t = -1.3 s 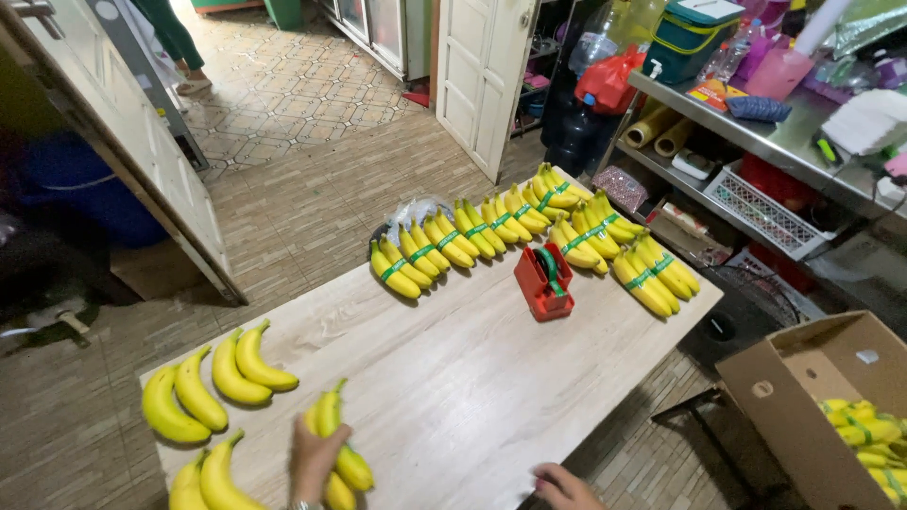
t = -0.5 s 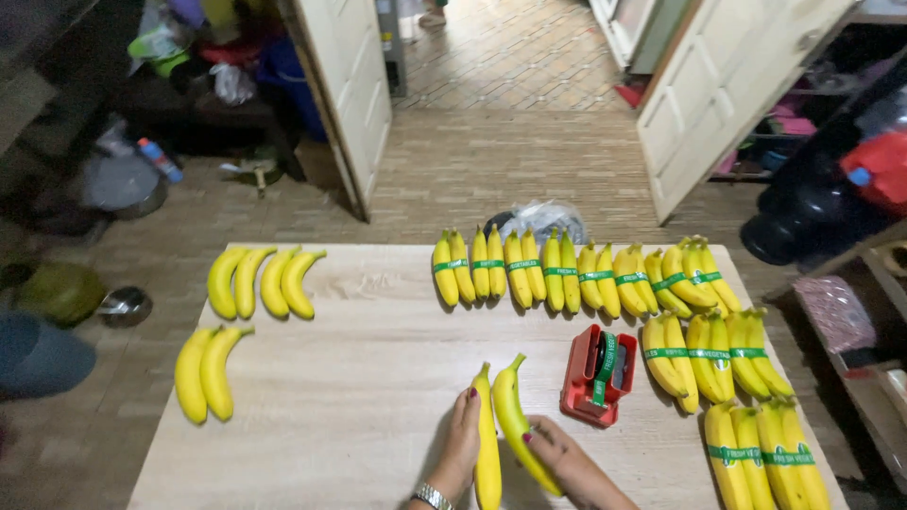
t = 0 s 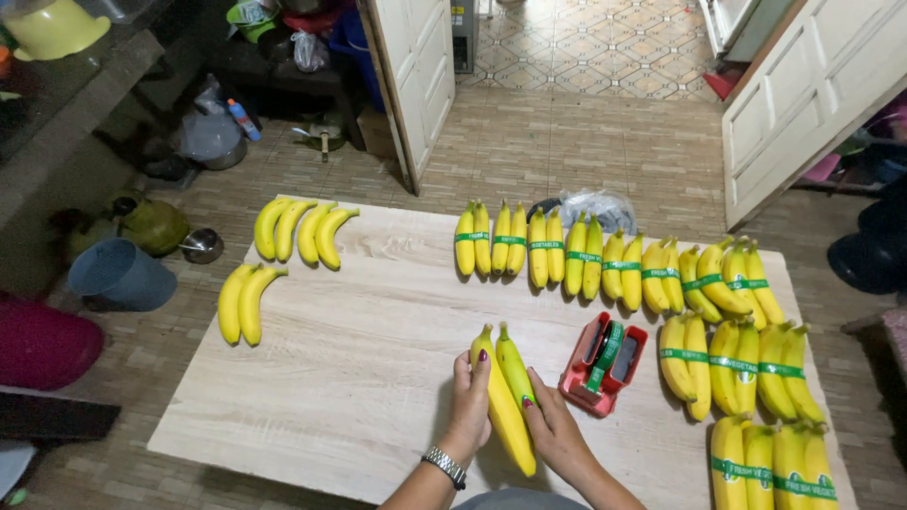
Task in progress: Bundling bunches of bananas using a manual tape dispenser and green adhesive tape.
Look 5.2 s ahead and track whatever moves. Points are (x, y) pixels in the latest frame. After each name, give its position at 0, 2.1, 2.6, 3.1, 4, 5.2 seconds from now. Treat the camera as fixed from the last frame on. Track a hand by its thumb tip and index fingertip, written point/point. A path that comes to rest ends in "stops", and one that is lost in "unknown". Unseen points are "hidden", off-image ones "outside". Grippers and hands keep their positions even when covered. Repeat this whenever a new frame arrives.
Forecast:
pair of bananas, one greenish with a sticker: (506, 399) (552, 431) (552, 430) (552, 428) (566, 412) (566, 416)
strip of green printed tape: hidden (597, 383) (595, 375) (591, 388) (581, 418) (578, 414)
left hand: (486, 356)/(487, 355) (587, 383)/(575, 398) (596, 393)/(593, 389) unknown
right hand: (525, 404)/(529, 369) (556, 462)/(572, 419) unknown

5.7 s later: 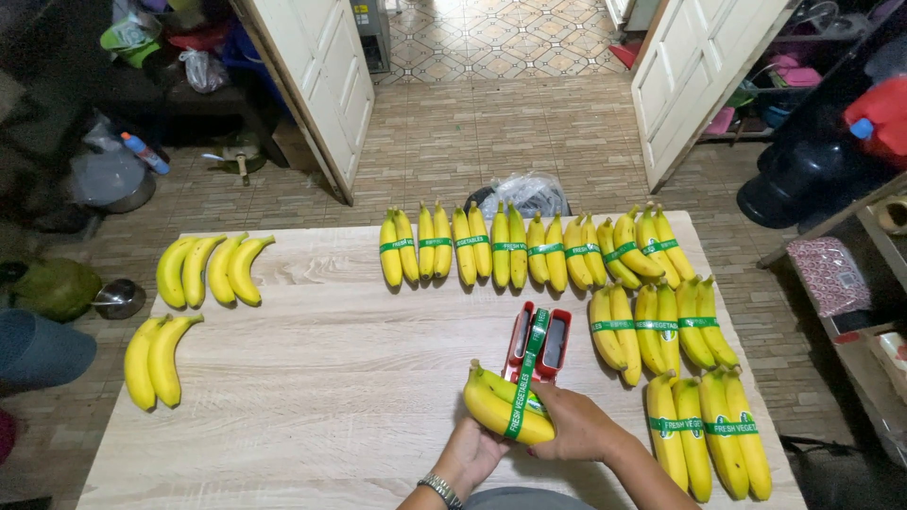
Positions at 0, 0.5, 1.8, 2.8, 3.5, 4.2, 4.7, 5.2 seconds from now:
pair of bananas, one greenish with a sticker: (507, 407) (512, 414) (514, 437) (515, 442) (518, 455) (593, 410) (593, 415) (574, 405)
strip of green printed tape: (520, 401) (525, 407) (524, 430) (523, 433) (540, 435) (600, 410) (602, 414) (576, 399)
left hand: (481, 401)/(503, 398) (468, 351)/(497, 369) (534, 402)/(523, 408) (529, 408)/(517, 415) (493, 401)/(521, 371) (522, 385)/(543, 369) (538, 392)/(536, 404) (525, 395)/(529, 407)
right hand: (530, 455)/(524, 393) (538, 459)/(531, 394) (536, 479)/(529, 409) (543, 474)/(529, 410) (540, 461)/(552, 426) (622, 451)/(554, 411) (634, 454)/(558, 406) (611, 435)/(541, 414)

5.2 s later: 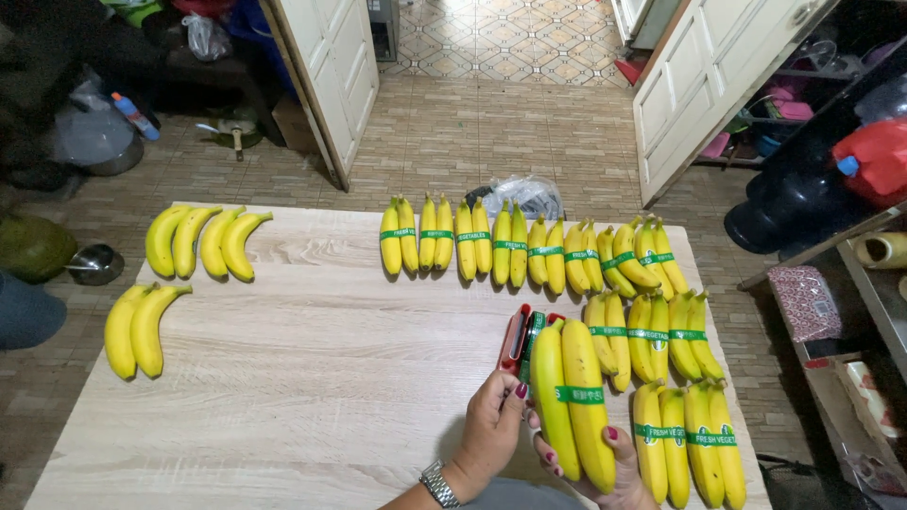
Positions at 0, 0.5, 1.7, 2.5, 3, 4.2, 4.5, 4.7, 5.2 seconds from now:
pair of bananas, one greenish with a sticker: (572, 401) (570, 401) (547, 419) (499, 431) (498, 438) (474, 473) stops
strip of green printed tape: (575, 395) (572, 391) (484, 451) (459, 441) (445, 435) (671, 349) hidden hidden hidden
left hand: (524, 388)/(527, 400) (516, 390)/(519, 400) (462, 409)/(463, 406) (424, 459)/(434, 474) (457, 417)/(467, 392) (433, 380)/(451, 368) (498, 383)/(528, 389) (485, 384)/(486, 392) (504, 358)/(483, 312)
right hand: (609, 432)/(538, 408) (615, 426)/(539, 408) (557, 473)/(532, 436) (515, 476)/(518, 414) (508, 459)/(515, 408) (694, 356)/(692, 353) (496, 415)/(496, 405) (505, 420)/(480, 398) (517, 357)/(465, 343)

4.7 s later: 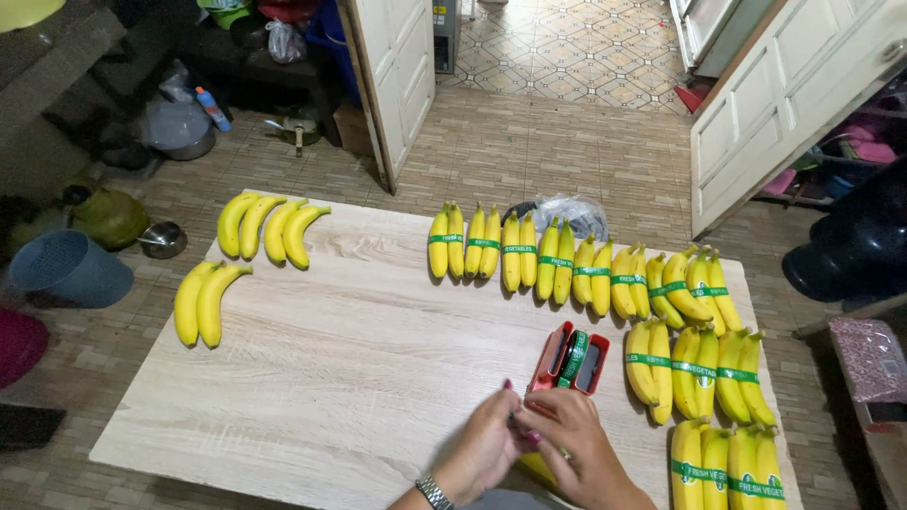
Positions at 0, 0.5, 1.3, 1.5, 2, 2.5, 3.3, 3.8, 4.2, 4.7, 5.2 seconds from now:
pair of bananas, one greenish with a sticker: (540, 470) (540, 470) (540, 470) (540, 470) (540, 470) (540, 470) (573, 427) (578, 447) (585, 465) (559, 491) (549, 507)
strip of green printed tape: hidden hidden hidden hidden hidden hidden hidden (564, 401) (567, 397) (536, 458) (537, 454)
left hand: (520, 398)/(520, 405) (544, 374)/(526, 325) (421, 396)/(402, 364) (421, 392)/(402, 363) (417, 393)/(399, 363) (417, 391)/(400, 363) (525, 412)/(518, 388) (562, 394)/(559, 407) (561, 410)/(555, 420) outside outside
right hand: (538, 436)/(515, 410) (558, 374)/(508, 354) (730, 369)/(718, 354) (738, 200)/(741, 182) (706, 228)/(711, 208) (598, 402)/(581, 385) (533, 495)/(557, 431) (536, 488)/(552, 436) (536, 479)/(548, 429) (537, 475)/(552, 426) (542, 478)/(552, 413)

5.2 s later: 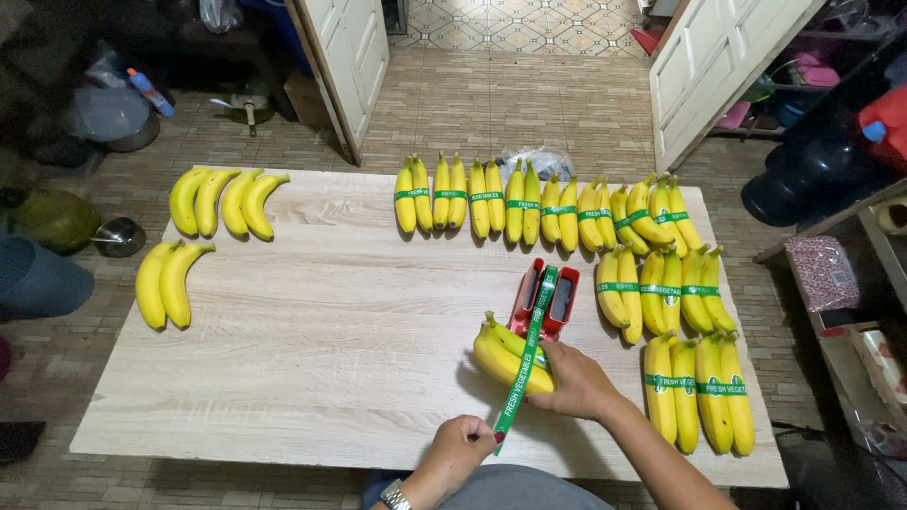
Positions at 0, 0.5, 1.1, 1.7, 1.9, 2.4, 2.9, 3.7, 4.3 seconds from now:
pair of bananas, one greenish with a sticker: (513, 360) (521, 360) (523, 347) (518, 357) (519, 359) (518, 361) (519, 372) (562, 346) (422, 324)
strip of green printed tape: (520, 380) (532, 366) (529, 370) (523, 374) (523, 377) (524, 378) (525, 386) (554, 372) (445, 335)
left hand: (499, 435)/(492, 447) (512, 371)/(516, 364) (495, 321)/(525, 347) (536, 349)/(527, 352) (537, 352)/(532, 353) (533, 355)/(527, 355) (530, 361)/(529, 359) (502, 348)/(523, 311) (399, 401)/(439, 338)
right hand: (527, 401)/(532, 342) (537, 408)/(533, 359) (535, 411)/(536, 355) (528, 416)/(533, 359) (527, 421)/(534, 360) (529, 416)/(533, 357) (532, 410)/(534, 361) (554, 407)/(534, 361) (462, 376)/(447, 347)

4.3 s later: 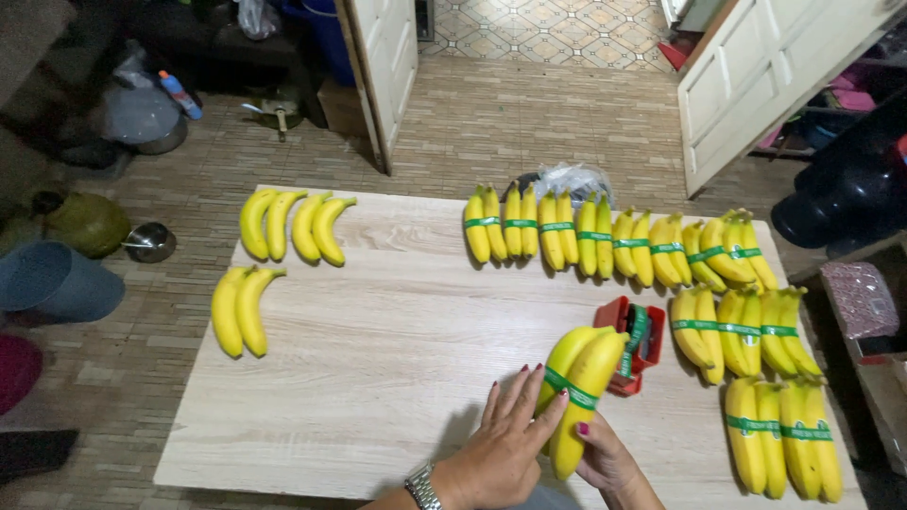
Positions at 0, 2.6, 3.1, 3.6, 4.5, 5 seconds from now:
pair of bananas, one greenish with a sticker: (577, 390) (440, 230) stops
pair of yellow bananas: (319, 228) (317, 233) (395, 320) (473, 412) (424, 390) (418, 396)
strip of green printed tape: (570, 388) (441, 226) stops
right hand: (575, 426)/(546, 390) (336, 262)/(353, 257) (416, 376)/(430, 356) (464, 459)/(483, 429) (452, 419)/(459, 387) (435, 426)/(451, 389)

